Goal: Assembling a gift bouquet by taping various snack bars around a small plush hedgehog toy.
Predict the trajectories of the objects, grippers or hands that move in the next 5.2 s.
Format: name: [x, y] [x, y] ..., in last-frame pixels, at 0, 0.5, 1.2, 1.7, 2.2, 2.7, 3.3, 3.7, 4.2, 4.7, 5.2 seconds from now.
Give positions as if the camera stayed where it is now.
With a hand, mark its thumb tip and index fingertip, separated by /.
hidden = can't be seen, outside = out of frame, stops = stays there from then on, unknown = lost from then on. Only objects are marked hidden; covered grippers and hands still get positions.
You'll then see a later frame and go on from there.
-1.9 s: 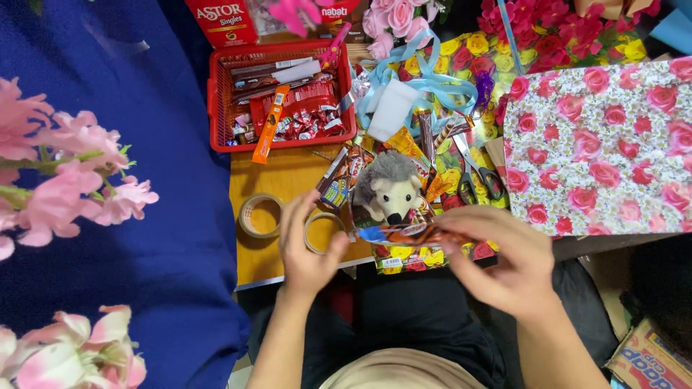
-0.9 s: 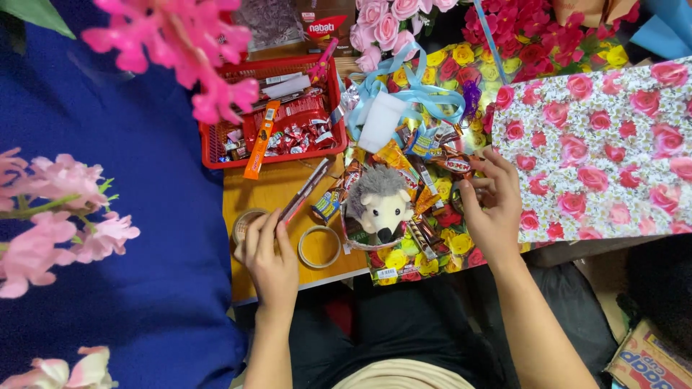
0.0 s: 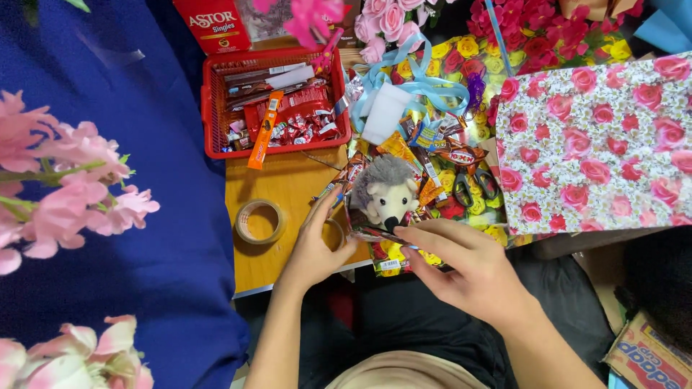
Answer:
long red-brown Nabati wafer stick: [378, 234] [355, 219] [357, 201] [348, 195] [281, 153] [324, 191] [322, 198] stops
orange snack packet: [411, 164] [411, 164] [411, 164] [411, 164] [411, 164] [415, 165] [475, 192] [442, 208] [414, 212] [410, 221] [416, 214]
left hand: [355, 236]/[340, 187] [369, 236]/[357, 217] [354, 216]/[355, 211] [361, 215]/[357, 204] [295, 176]/[284, 163] [326, 200]/[327, 178] [378, 220]/[363, 170] [369, 212]/[365, 173] [370, 212]/[365, 174] [373, 210]/[367, 172] [370, 215]/[364, 176]
right hand: [406, 254]/[399, 234] [368, 234]/[354, 220] [467, 192]/[463, 181] [471, 187]/[468, 175] [424, 191]/[435, 172] [423, 194]/[437, 179] [509, 205]/[495, 193] [457, 217]/[433, 213] [423, 214]/[399, 207] [388, 241]/[404, 203] [400, 221]/[407, 187]

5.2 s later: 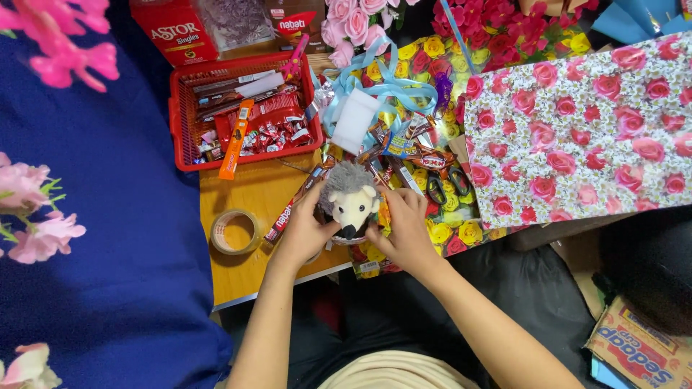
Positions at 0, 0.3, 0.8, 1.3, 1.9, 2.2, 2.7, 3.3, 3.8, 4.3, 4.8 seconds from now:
left hand: [341, 220]/[332, 180] [344, 221]/[332, 181] [343, 224]/[331, 186] [347, 223]/[332, 188] stops
right hand: [371, 223]/[375, 189] [365, 225]/[386, 172] [365, 224]/[375, 190] [365, 224]/[378, 209] [366, 223]/[379, 210] [366, 227]/[380, 209] [378, 223]/[376, 200] [367, 244]/[374, 223] [361, 244]/[373, 224] [374, 228]/[377, 191] [365, 224]/[377, 187]

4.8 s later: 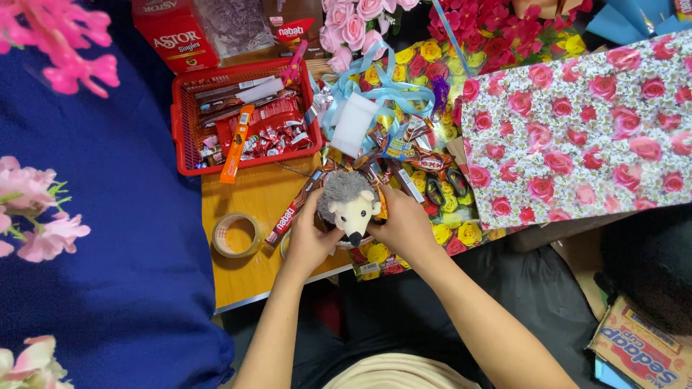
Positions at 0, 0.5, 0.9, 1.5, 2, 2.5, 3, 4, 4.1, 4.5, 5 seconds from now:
orange snack packet: [381, 205] [382, 213] [375, 231] [378, 226] [379, 224] [380, 226] [387, 224] [433, 233] [429, 240] [411, 244] [403, 261]
left hand: [351, 225]/[330, 189] [347, 223]/[330, 189] [348, 224]/[333, 189] [344, 225]/[331, 190] [344, 228]/[328, 192] [345, 229]/[329, 192] [353, 226]/[328, 186] [361, 272]/[357, 282] [402, 284]/[395, 250] [405, 277]/[400, 254] [395, 290]/[391, 282]
right hand: [364, 225]/[376, 189] [375, 229]/[376, 211] [366, 249]/[373, 220] [382, 239]/[382, 228] [375, 243]/[375, 226] [386, 243]/[384, 225] [394, 231]/[371, 217] [447, 223]/[443, 207] [438, 232]/[438, 222] [420, 237]/[416, 224] [414, 229]/[412, 231]

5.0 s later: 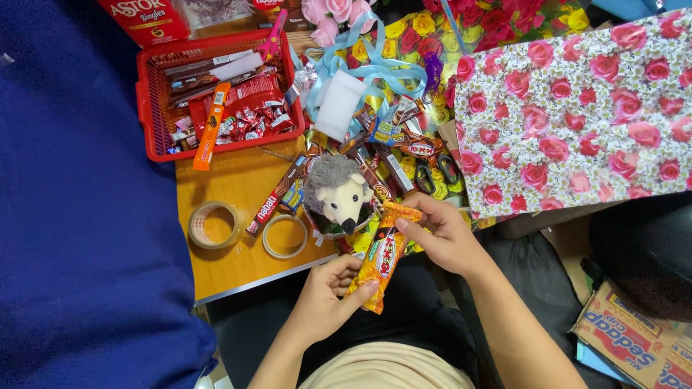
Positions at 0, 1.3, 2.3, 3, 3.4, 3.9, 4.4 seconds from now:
blue and brown snack packet: [403, 139] [403, 139] [403, 139] [403, 139] [403, 139] [405, 135] [389, 262]
orange snack packet: [385, 256] [356, 264] [390, 193] [344, 187] stops
thin white tape roll: [284, 237] [284, 237] [279, 239] [341, 270] [319, 274] [284, 246] [276, 244]
left hand: [377, 285]/[373, 276] [367, 284]/[365, 253] [288, 265]/[286, 255] [357, 294]/[353, 297] [333, 292]/[330, 297] [291, 269]/[282, 255] [292, 279]/[326, 247]
right hand: [398, 222]/[396, 223] [383, 260]/[371, 237] [415, 183]/[425, 159] [367, 285]/[356, 259] [376, 264]/[371, 262] [412, 153]/[420, 126] [407, 267]/[399, 227]

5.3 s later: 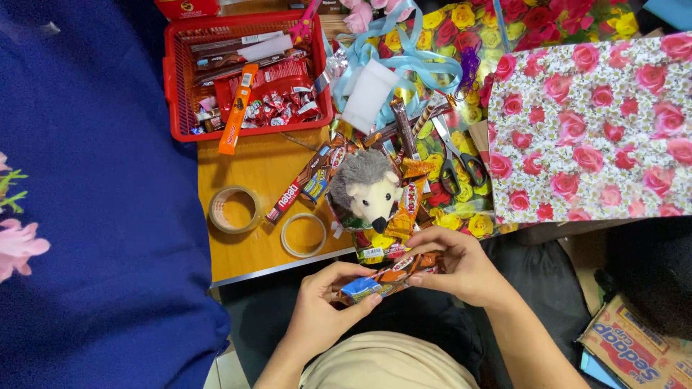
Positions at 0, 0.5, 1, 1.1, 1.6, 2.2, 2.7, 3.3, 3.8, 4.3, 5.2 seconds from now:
blue and brown snack packet: [389, 278] [427, 225] [407, 223] [409, 222] [395, 219] [390, 215] stops
long red-brown Nabati wafer stick: [298, 183] [298, 183] [298, 183] [298, 183] [298, 183] [298, 183] [298, 183] [298, 183] [298, 183] [298, 183] [310, 168]
orange snack packet: [410, 199] [410, 199] [410, 199] [410, 199] [410, 199] [410, 199] [410, 199] [410, 199] [410, 199] [410, 199] [407, 212]
left hand: [378, 298]/[372, 275] [367, 218]/[329, 163] [352, 207]/[334, 166] [353, 206]/[335, 165] [379, 225]/[330, 164] [377, 234]/[333, 162] [376, 230]/[336, 166] [377, 233]/[339, 168] [375, 233]/[337, 171] [378, 236]/[340, 172] [305, 200]/[298, 171]
right hand: [411, 279]/[406, 248] [424, 235]/[410, 226] [411, 233]/[395, 220] [409, 232]/[391, 221] [397, 232]/[385, 212] [385, 232]/[387, 212] [382, 230]/[382, 208] [382, 234]/[383, 210] [381, 233]/[376, 205] [391, 236]/[381, 208] [403, 188]/[411, 171]

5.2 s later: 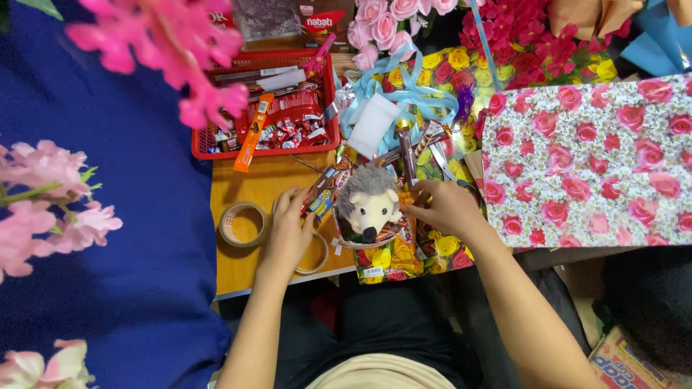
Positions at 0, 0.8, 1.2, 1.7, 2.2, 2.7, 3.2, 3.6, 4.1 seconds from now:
blue and brown snack packet: [328, 197] [322, 183] [340, 262] [408, 251] [365, 250] [356, 245] [355, 243] [365, 240] [378, 239]
long red-brown Nabati wafer stick: [318, 188] [304, 200] stops
orange snack packet: [408, 229] [425, 182] stops
left hand: [312, 217]/[307, 190] [311, 208]/[302, 191] [315, 291]/[311, 275] [361, 289]/[313, 245] [334, 233]/[345, 187] [352, 224]/[353, 179] [352, 260]/[344, 232] [363, 250]/[354, 231] [370, 251]/[364, 238]
right hand: [405, 208]/[412, 193] [459, 185]/[457, 175] [409, 283]/[395, 257] [431, 260]/[434, 237] [387, 271]/[368, 259] [369, 251]/[356, 247] [382, 255]/[367, 249] [435, 231]/[424, 209] [403, 237]/[385, 216]

